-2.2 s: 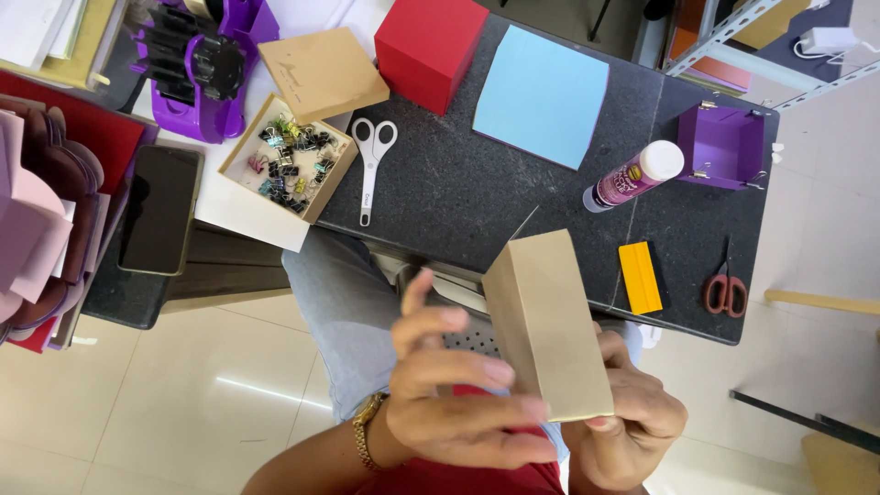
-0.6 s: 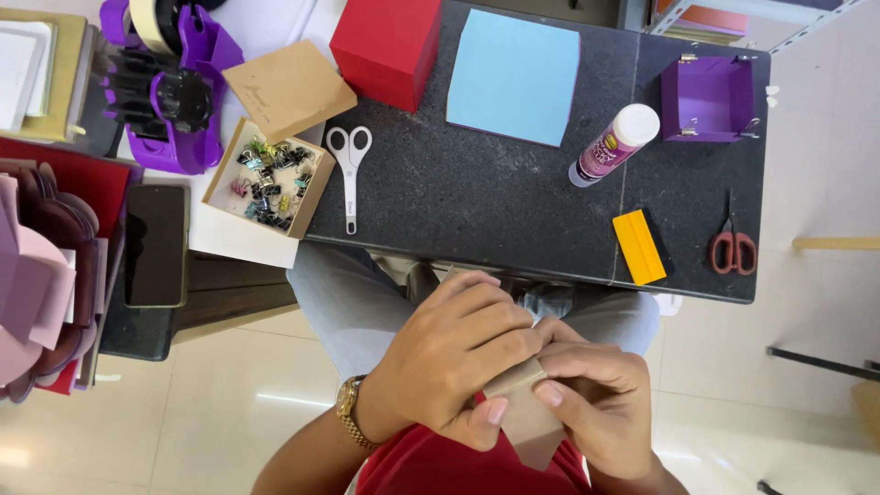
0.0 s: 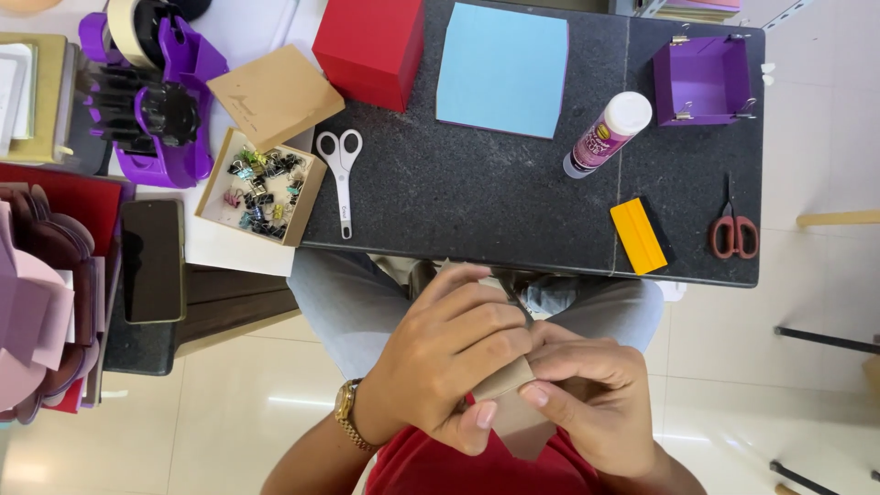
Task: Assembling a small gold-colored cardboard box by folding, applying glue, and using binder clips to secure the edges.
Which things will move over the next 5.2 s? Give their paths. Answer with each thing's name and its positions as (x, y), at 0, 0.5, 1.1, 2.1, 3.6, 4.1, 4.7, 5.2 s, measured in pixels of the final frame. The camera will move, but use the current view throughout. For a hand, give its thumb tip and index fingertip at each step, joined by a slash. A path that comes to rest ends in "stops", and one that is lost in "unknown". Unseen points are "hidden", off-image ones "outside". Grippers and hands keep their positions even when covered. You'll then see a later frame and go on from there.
gold cardboard box: (509, 382) (463, 375) (483, 351) (226, 383) (148, 398) (213, 399) (194, 409) (305, 368)
metallic binder clip: hidden hidden hidden hidden hidden (401, 427) outside (373, 452)
left hand: (498, 400)/(529, 347) (470, 414)/(456, 390) (498, 463)/(421, 292) (215, 480)/(214, 373) outside/(138, 362) outside/(204, 373) outside/(152, 395) (386, 493)/(202, 339)
right hand: (522, 387)/(515, 391) (485, 401)/(481, 406) (545, 438)/(527, 433) (356, 258)/(344, 246) (462, 298)/(448, 236) (444, 431)/(400, 382) (456, 465)/(414, 378) (507, 359)/(487, 286)

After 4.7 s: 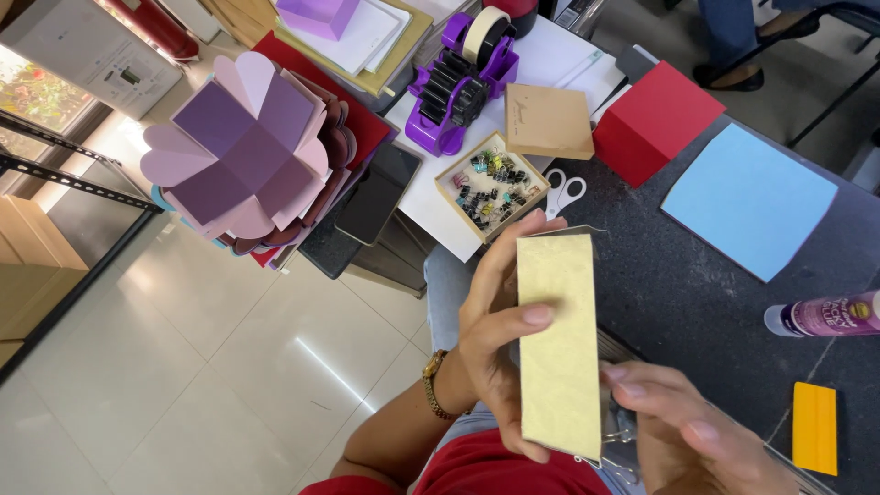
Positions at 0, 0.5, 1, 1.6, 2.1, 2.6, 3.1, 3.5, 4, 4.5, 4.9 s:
gold cardboard box: (560, 341) (627, 360) (650, 348) (659, 339) (713, 378) (744, 411) (723, 411) (719, 409) stops
yellow plastic scraper: (815, 428) (815, 428) (815, 428) (815, 428) (815, 428) outside outside outside outside outside outside
metallic binder clip: (594, 454) (673, 459) hidden hidden (755, 482) hidden hidden hidden hidden hidden hidden
left hand: (537, 452)/(544, 314) outside/(603, 299) (671, 462)/(671, 319) (672, 435)/(676, 321) outside/(720, 324) outside outside outside outside outside outside
right hand: outside/(692, 422) (735, 457)/(736, 384) (648, 443)/(741, 381) (632, 425)/(744, 372) (831, 408)/outside outside outside outside outside outside outside

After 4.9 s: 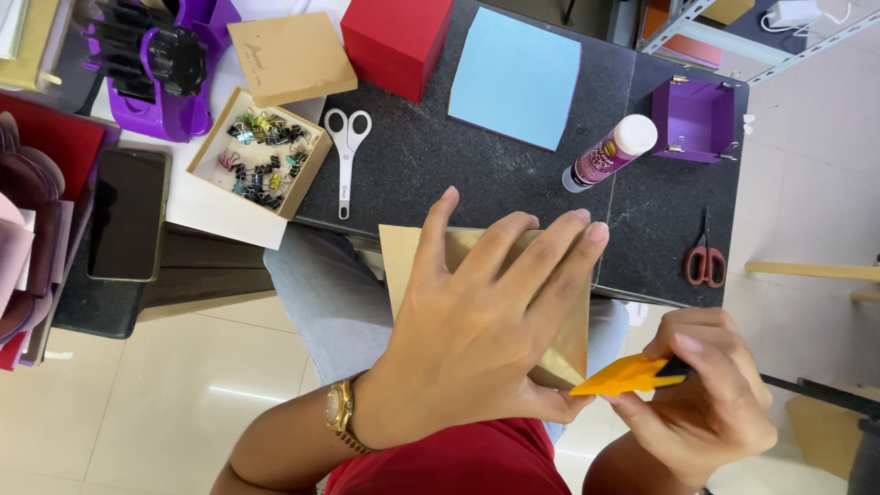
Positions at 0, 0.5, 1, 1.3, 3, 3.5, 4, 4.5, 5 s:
gold cardboard box: (498, 305) (494, 303) (535, 307) (564, 322) (452, 274) (512, 271) (474, 282) (418, 277) (464, 279)
yellow plastic scraper: (631, 377) (620, 378) (711, 248) (608, 217) (593, 223) stops
purple glue bottle: (610, 153) (610, 153) (610, 153) (610, 153) (610, 153) (610, 153) (610, 153) (601, 134) (601, 139)
metallic binder clip: hidden hidden hidden (612, 409) (357, 226) (423, 279) (420, 314) (418, 346) (450, 354)
left hand: (582, 402)/(596, 230) (582, 398)/(593, 229) (599, 418)/(616, 252) (592, 451)/(587, 272) (324, 237)/(403, 168) (426, 290)/(341, 206) (484, 304)/(437, 311) (415, 284)/(409, 278) (454, 286)/(444, 246)
right hand: (609, 386)/(678, 336) (602, 386)/(670, 341) (693, 252)/(801, 227) (608, 237)/(623, 200) (484, 411)/(530, 327) (572, 293)/(604, 271) (588, 221)/(642, 186) (567, 135)/(601, 129) (575, 141)/(619, 123)

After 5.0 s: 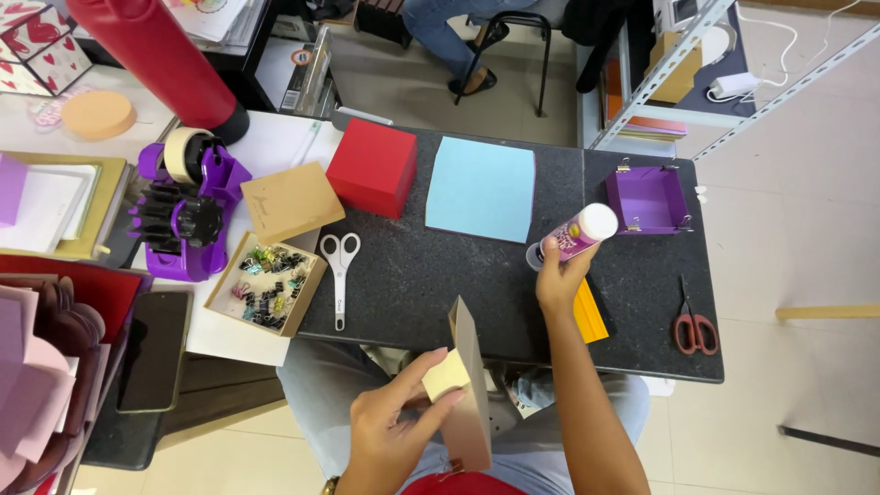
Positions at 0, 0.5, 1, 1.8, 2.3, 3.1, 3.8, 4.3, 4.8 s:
gold cardboard box: (462, 385) (463, 382) (514, 391) (510, 391) (515, 394) (518, 393) (515, 392) (516, 395) (475, 418)
purple glue bottle: (575, 235) (618, 263) (700, 493) (680, 493) (695, 488) (708, 485) outside (689, 491) (621, 258)
metallic binder clip: (457, 463) (454, 458) hidden hidden hidden hidden hidden hidden outside
left hand: (455, 393)/(441, 356) (472, 389)/(459, 352) (540, 420)/(532, 381) (549, 433)/(541, 388) (553, 430)/(548, 392) (554, 428)/(546, 391) (551, 440)/(545, 390) (551, 435)/(545, 392) (493, 417)/(479, 377)
right hand: (553, 238)/(590, 217) (626, 257)/(625, 238) outside/(724, 451) outside/(715, 454) outside/(729, 447) outside/(736, 457) outside/(704, 461) outside/(715, 458) (612, 249)/(628, 242)

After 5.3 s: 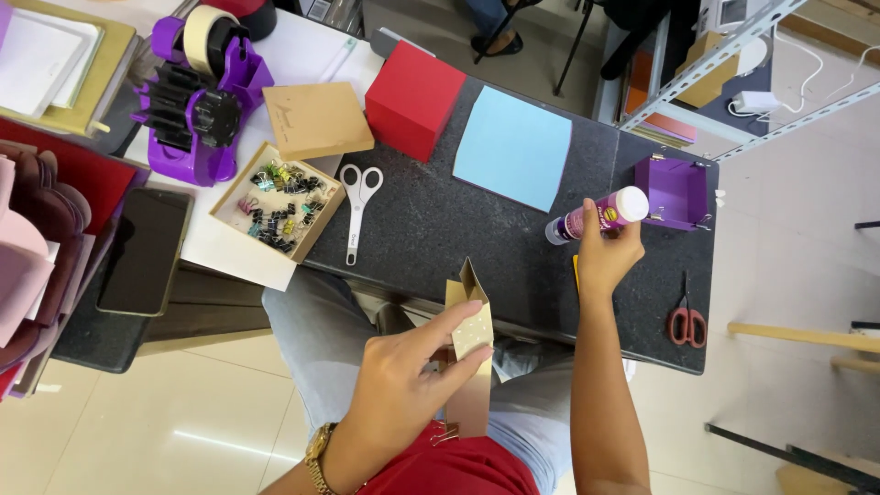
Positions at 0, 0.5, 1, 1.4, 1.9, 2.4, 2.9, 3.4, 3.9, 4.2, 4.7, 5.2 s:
gold cardboard box: (467, 349) (468, 349) (500, 385) (501, 379) (509, 333) (502, 326) (508, 337) (511, 350) (517, 349) (520, 334) (535, 397) (522, 377)
metallic binder clip: (447, 432) (445, 432) (460, 444) (450, 421) (416, 316) (440, 290) (464, 298) (470, 305) (476, 302) (498, 283) (535, 316) (519, 302)
left hand: (485, 350)/(478, 309) (483, 352)/(477, 311) (518, 377)/(525, 330) (519, 388)/(516, 305) (501, 363)/(500, 303) (506, 370)/(526, 346) (515, 389)/(539, 378) (505, 397)/(532, 390) (504, 392)/(533, 390) (509, 382)/(535, 380) (530, 386)/(533, 363) (522, 375)/(534, 361)
right hand: (588, 203)/(608, 206) (550, 220)/(591, 217) (567, 317)/(540, 304) (560, 353)/(542, 356) (543, 357)/(547, 317) (550, 375)/(548, 343) (545, 386)/(535, 363) (545, 389)/(540, 364) (547, 385)/(543, 366) (549, 379)/(547, 358) (538, 377)/(538, 354) (540, 376)/(542, 355)

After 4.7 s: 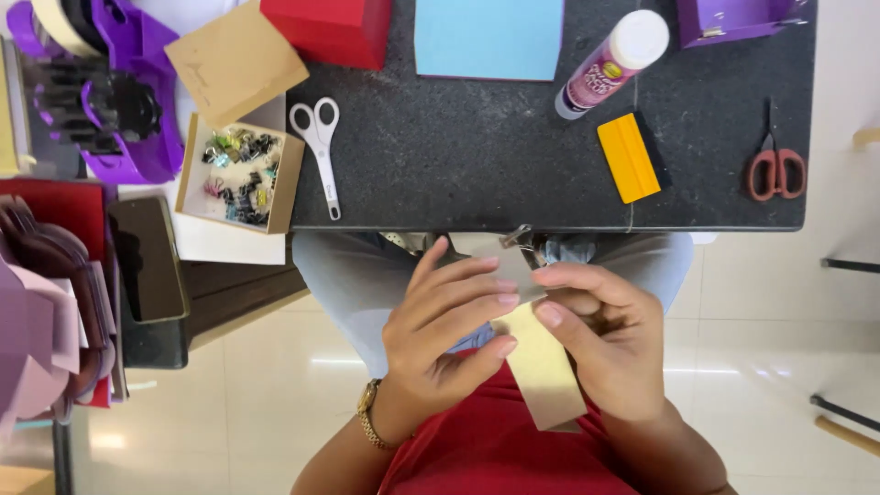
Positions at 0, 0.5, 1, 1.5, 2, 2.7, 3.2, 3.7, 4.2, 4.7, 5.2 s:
gold cardboard box: (529, 337) (511, 316) (508, 310) (501, 311) (497, 277) (495, 278) (475, 300) (426, 295) (309, 320) (287, 318) (272, 322)
metallic binder clip: (516, 238) (494, 225) (493, 215) (501, 221) (529, 197) (556, 232) (564, 260) (494, 249) (317, 258) (291, 255) (273, 259)
left hand: (513, 332)/(513, 303) (502, 321)/(513, 301) (493, 308)/(508, 297) (479, 307)/(487, 298) (512, 312)/(476, 295) (480, 296)/(463, 274) (483, 307)/(470, 281) (430, 298)/(422, 275) (278, 328)/(267, 310) (259, 326)/(247, 309) (246, 334)/(231, 316)
right hand: (539, 306)/(535, 278) (541, 305)/(543, 277) (533, 301)/(534, 276) (532, 302)/(532, 287) (529, 316)/(522, 283) (511, 292)/(521, 262) (487, 264)/(478, 263) (433, 252)/(422, 263) (251, 183)/(228, 184) (218, 180)/(218, 174) (164, 190)/(173, 189)

